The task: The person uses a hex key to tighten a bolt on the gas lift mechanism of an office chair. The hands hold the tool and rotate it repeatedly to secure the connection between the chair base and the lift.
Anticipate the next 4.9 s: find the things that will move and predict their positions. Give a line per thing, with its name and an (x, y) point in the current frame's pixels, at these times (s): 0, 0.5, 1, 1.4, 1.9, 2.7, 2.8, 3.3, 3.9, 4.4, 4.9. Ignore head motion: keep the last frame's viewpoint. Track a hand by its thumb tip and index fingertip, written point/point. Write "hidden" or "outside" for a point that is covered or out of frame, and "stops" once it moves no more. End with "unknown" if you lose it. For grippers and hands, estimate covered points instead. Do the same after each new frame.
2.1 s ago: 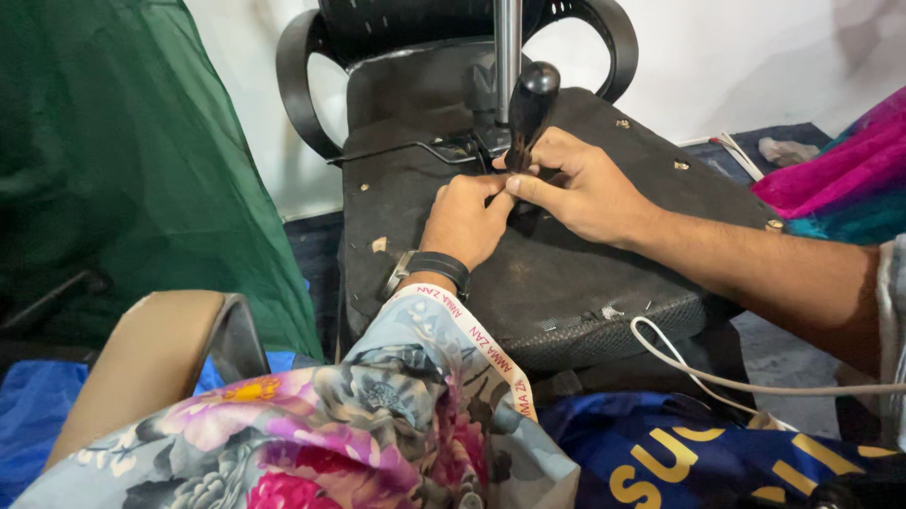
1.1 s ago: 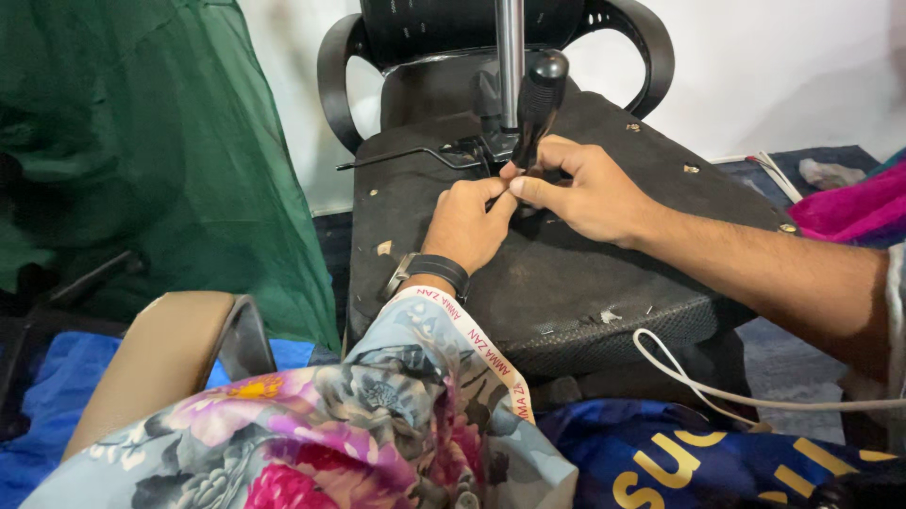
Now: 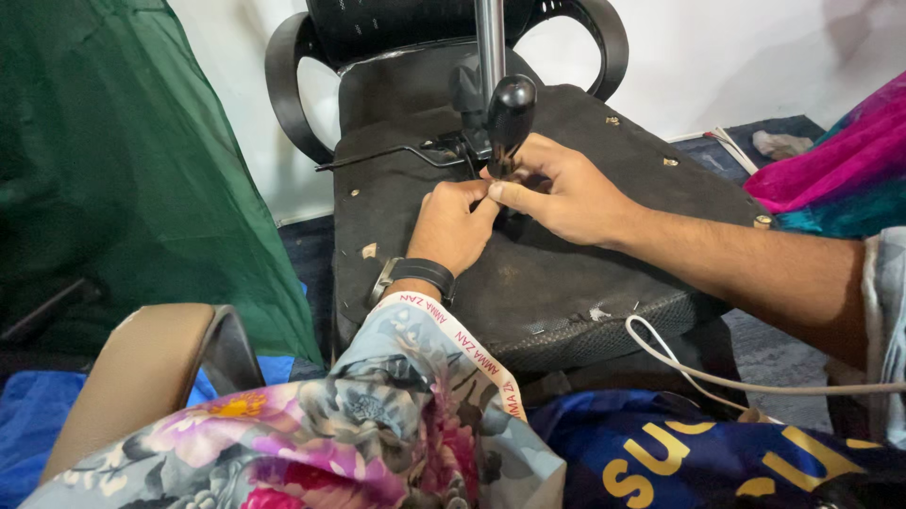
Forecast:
black-handled hex driver: (507, 134) (518, 125) (519, 120) (523, 117) (530, 129) (522, 155) (523, 149) (505, 148) (528, 148) (521, 151) (532, 146)
right hand: (496, 191)/(490, 178) (500, 186)/(502, 178) (502, 188)/(490, 178) (503, 188)/(493, 176) (502, 186)/(495, 181) (504, 203)/(496, 184) (507, 200)/(501, 187) (502, 197)/(499, 188) (496, 196)/(506, 189) (499, 202)/(502, 188) (500, 197)/(495, 182)

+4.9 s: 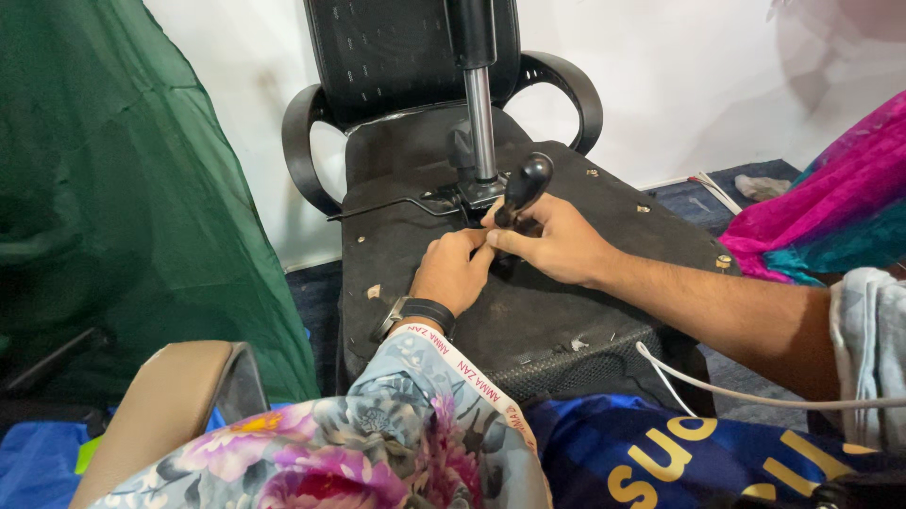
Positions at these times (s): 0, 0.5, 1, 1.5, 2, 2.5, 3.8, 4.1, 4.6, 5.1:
black-handled hex driver: (520, 194) (510, 186) (509, 182) (499, 190) (519, 187) (523, 186) (519, 184) (515, 187) (518, 187) (508, 182)
right hand: (492, 238)/(489, 226) (493, 234)/(486, 227) (491, 231)/(502, 238) (490, 238)/(496, 237) (492, 234)/(496, 233) stops

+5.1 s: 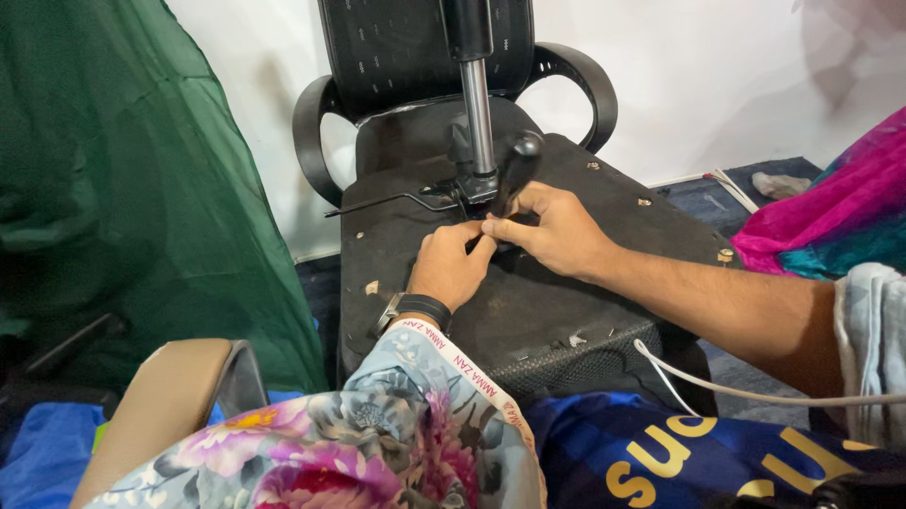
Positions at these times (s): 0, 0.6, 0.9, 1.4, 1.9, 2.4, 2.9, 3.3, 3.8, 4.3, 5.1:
right hand: (492, 228)/(503, 226) (494, 229)/(504, 228) (495, 230)/(499, 234) (495, 233)/(499, 226) (492, 232)/(487, 220) (491, 227)/(484, 222) (495, 230)/(490, 224) (490, 231)/(488, 223) (495, 229)/(502, 229) stops

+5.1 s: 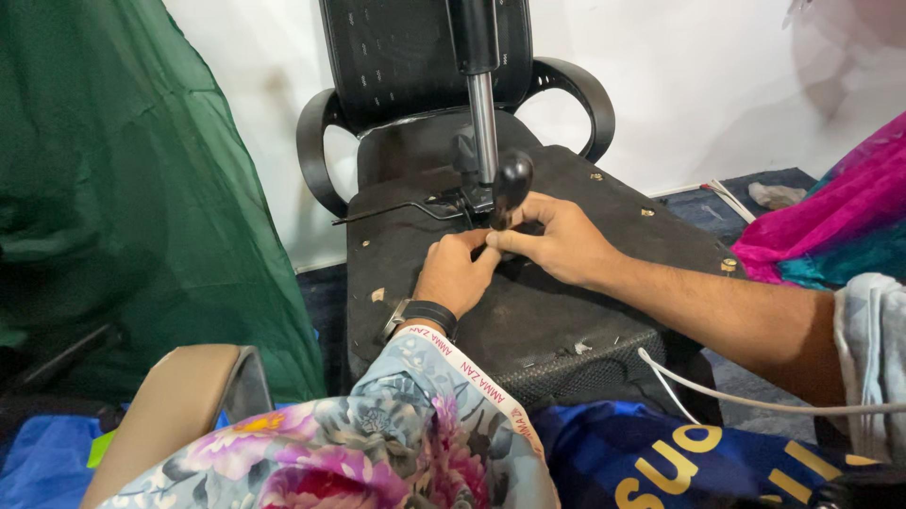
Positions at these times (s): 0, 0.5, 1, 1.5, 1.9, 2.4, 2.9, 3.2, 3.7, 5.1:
right hand: (496, 238)/(505, 238) (498, 240)/(500, 235) (498, 239)/(499, 233) (500, 243)/(491, 228) (496, 242)/(493, 235) (500, 241)/(492, 234) (499, 241)/(491, 236) (500, 237)/(501, 233) (495, 240)/(484, 224) (496, 246)/(491, 229)

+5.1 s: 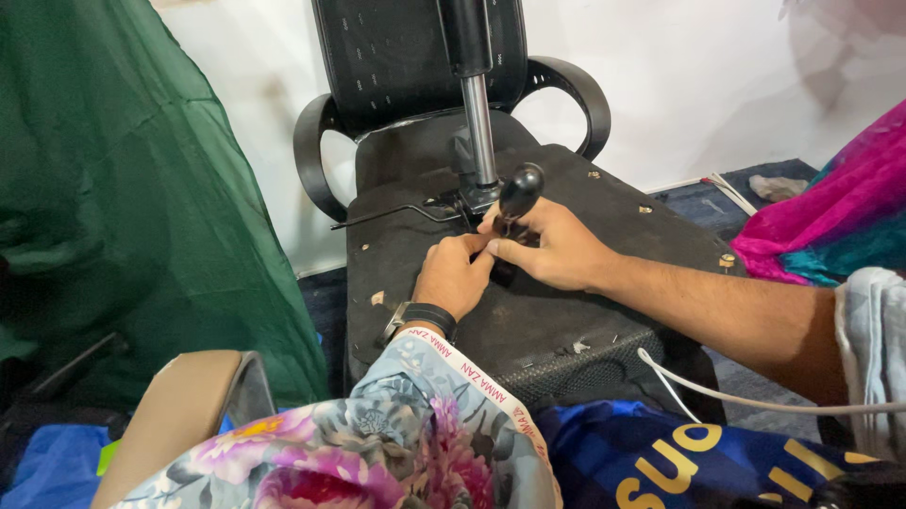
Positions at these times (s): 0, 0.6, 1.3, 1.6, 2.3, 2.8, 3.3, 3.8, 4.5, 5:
black-handled hex driver: (515, 201) (502, 182) (505, 187) (518, 193) (512, 187) (496, 196) (508, 198) (515, 195) stops
right hand: (492, 246)/(487, 229) (493, 231)/(498, 236) (491, 238)/(484, 229) (493, 238)/(495, 231) (493, 235)/(494, 232) (493, 243)/(501, 243) (493, 241)/(495, 235) (493, 241)/(493, 233) (495, 242)/(502, 237) (498, 241)/(503, 240)

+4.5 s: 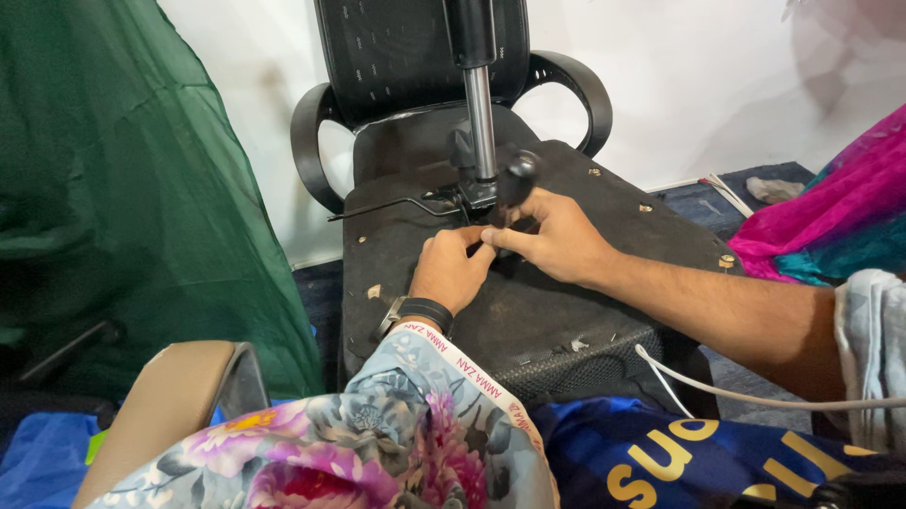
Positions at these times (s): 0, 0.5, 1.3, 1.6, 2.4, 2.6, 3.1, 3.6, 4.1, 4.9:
black-handled hex driver: (514, 189) (520, 187) (518, 186) (504, 177) (503, 175) (519, 182) (521, 188) (511, 193) (502, 181) (510, 178)

